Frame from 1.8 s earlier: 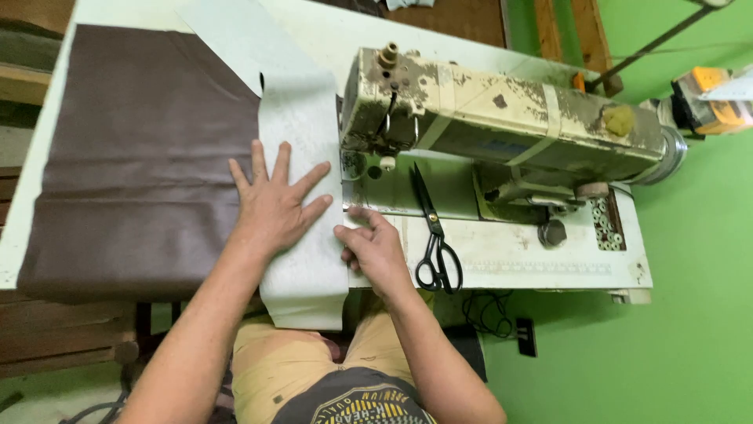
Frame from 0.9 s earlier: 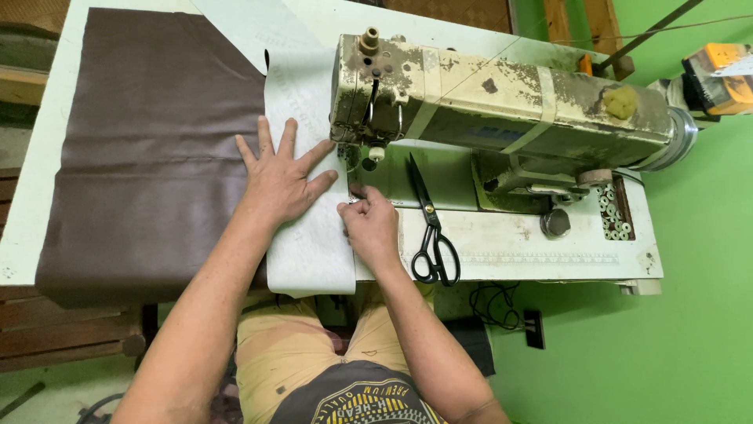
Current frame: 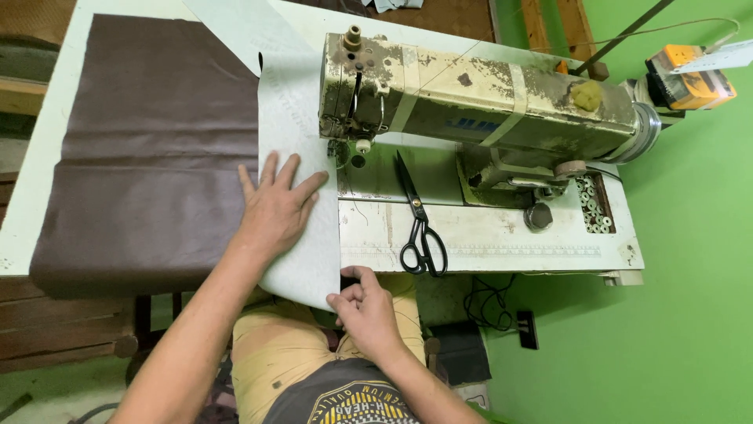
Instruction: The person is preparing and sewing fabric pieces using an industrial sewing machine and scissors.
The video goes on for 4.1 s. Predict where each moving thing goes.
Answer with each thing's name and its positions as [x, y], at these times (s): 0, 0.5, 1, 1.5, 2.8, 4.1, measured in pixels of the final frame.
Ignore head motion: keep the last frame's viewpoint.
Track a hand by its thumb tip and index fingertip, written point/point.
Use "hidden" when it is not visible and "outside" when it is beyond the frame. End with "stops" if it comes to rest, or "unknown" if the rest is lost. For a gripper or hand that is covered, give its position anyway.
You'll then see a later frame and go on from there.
brown faux leather panel: [153, 159] [155, 155] [152, 156] [151, 154] [155, 142] [156, 136]
white-backed leather strip: [294, 135] [295, 135] [294, 138] [293, 133] [294, 119] [296, 123]
left hand: [317, 195]/[327, 175] [323, 206]/[329, 179] [324, 206]/[328, 185] [323, 204]/[329, 176] [326, 180]/[328, 150] [322, 225]/[325, 189]
right hand: [332, 296]/[340, 276] [329, 297]/[338, 277] [525, 188]/[533, 186] [655, 112]/[650, 134] [654, 139]/[635, 146] [664, 106]/[653, 124]

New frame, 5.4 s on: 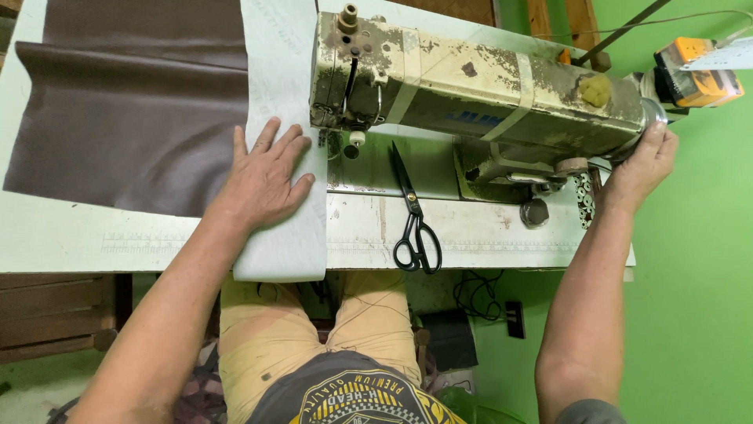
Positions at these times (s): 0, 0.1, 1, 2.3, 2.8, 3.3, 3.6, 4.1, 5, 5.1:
left hand: [313, 174]/[308, 137] [315, 175]/[310, 143] [315, 175]/[311, 168] [292, 178]/[315, 169] [295, 186]/[315, 172] [296, 188]/[317, 170] [298, 189]/[318, 171] [301, 178]/[321, 158] [296, 158]/[305, 159] [284, 164]/[298, 163]
right hand: [661, 126]/[645, 135] [664, 126]/[646, 137] [661, 126]/[643, 136] [661, 112]/[650, 125] [657, 112]/[647, 118] [664, 101]/[661, 135] [657, 122]/[648, 141] [662, 128]/[644, 136] [656, 134]/[644, 138] [644, 150]/[633, 160]

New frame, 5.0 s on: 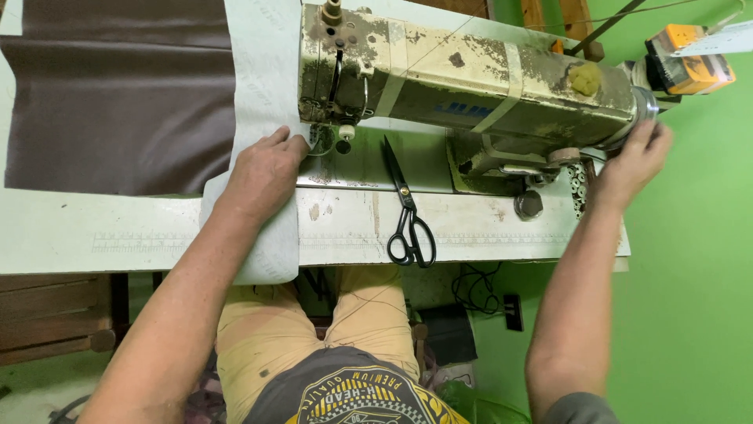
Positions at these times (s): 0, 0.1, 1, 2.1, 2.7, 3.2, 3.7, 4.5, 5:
brown faux leather panel: [124, 80] [124, 79] [115, 76] [87, 147] [96, 146] [91, 141] [93, 143] [89, 145] [103, 139]
white-backed leather strip: [268, 94] [269, 94] [266, 88] [268, 133] [267, 119] [263, 117] [268, 115] [270, 114] [276, 113]
left hand: [288, 154]/[297, 154] [276, 160]/[290, 159] [327, 179]/[304, 164] [259, 150]/[247, 151] [316, 202]/[302, 159] [305, 194]/[303, 161] [279, 189]/[299, 156] [275, 188]/[303, 157] [285, 177]/[308, 146]
right hand: [648, 122]/[637, 126] [637, 139]/[626, 149] [635, 158]/[637, 153] [337, 213]/[344, 182] [248, 287]/[241, 273] [253, 294]/[242, 281] [246, 313]/[240, 290] [647, 82]/[646, 112] [652, 98]/[648, 119]

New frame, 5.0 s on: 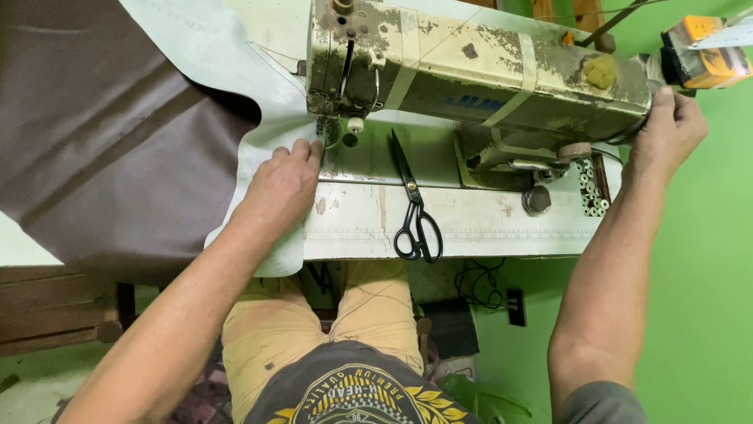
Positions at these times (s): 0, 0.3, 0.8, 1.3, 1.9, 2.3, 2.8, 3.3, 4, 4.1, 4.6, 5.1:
brown faux leather panel: [108, 132] [110, 133] [111, 134] [111, 128] [110, 135] [114, 130] [109, 134] [114, 130] [124, 124] stops
white-backed leather strip: [282, 106] [282, 107] [282, 105] [284, 99] [284, 106] [283, 105] [283, 104] [281, 97] [278, 85] stops
left hand: [291, 171]/[314, 140] [291, 166]/[312, 144] [282, 200]/[310, 143] [298, 176]/[284, 165] [286, 186]/[295, 191] [292, 190]/[304, 182] [289, 190]/[308, 178] [289, 180]/[307, 172] [300, 157]/[316, 139] [331, 163]/[317, 141] [292, 170]/[300, 167] [290, 170]/[310, 164]
right hand: [666, 93]/[661, 114] [664, 95]/[653, 98] [667, 96]/[654, 105] [665, 98]/[653, 99] [667, 96]/[652, 100] [666, 96]/[652, 97] [668, 90]/[653, 95] [666, 108]/[656, 122] stops

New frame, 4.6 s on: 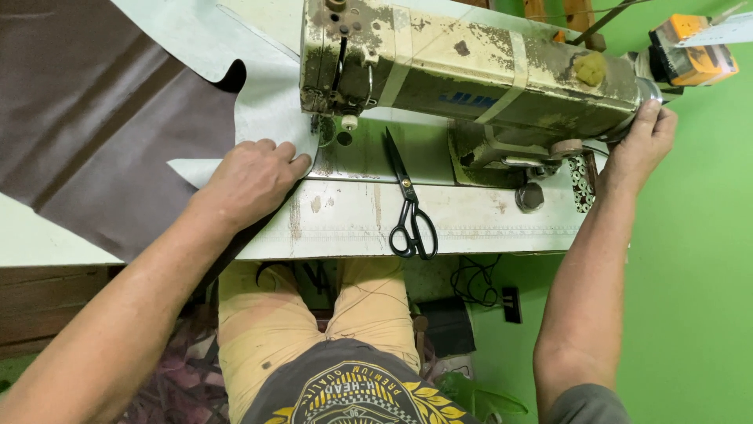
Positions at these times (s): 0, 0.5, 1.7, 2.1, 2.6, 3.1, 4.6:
brown faux leather panel: [112, 120] [110, 120] [120, 130] [127, 122] [133, 121] [131, 123] [136, 145]
white-backed leather strip: [271, 78] [269, 78] [266, 76] [266, 72] [266, 69] [266, 68] [258, 68]
left hand: [284, 168]/[293, 165] [283, 168]/[303, 162] [288, 165]/[305, 154] [290, 157]/[309, 142] [292, 142]/[304, 135] [290, 171]/[306, 156] [303, 164]/[308, 142]

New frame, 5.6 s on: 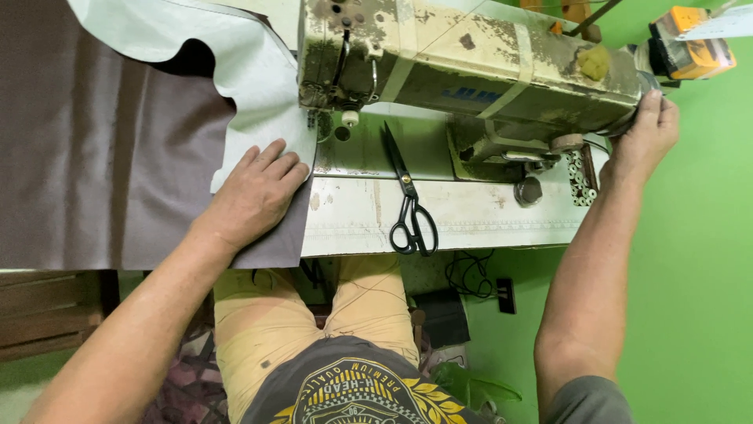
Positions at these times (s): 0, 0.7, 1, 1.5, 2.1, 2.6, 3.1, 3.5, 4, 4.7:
brown faux leather panel: [124, 147] [120, 147] [122, 145] [124, 141] [121, 136] [117, 139] [105, 141] [100, 143] [91, 143] [95, 138]
white-backed leather strip: [254, 65] [253, 62] [252, 59] [252, 53] [253, 50] [249, 49] [245, 49] stops
left hand: [287, 180]/[297, 175] [288, 170]/[298, 166] [292, 162]/[303, 150] [296, 154]/[308, 137] [271, 143]/[276, 131] [256, 130]/[250, 128] [253, 129]/[248, 128] [251, 133]/[246, 130] [250, 134]/[247, 131] [282, 164]/[288, 162]
right hand: [655, 95]/[641, 101] [656, 95]/[645, 99] [656, 94]/[644, 98] [654, 97]/[643, 100] [651, 104]/[671, 97] [422, 184]/[417, 177] [311, 158]/[306, 149] [317, 164]/[329, 150] [307, 163]/[315, 148] [387, 154]/[392, 167]

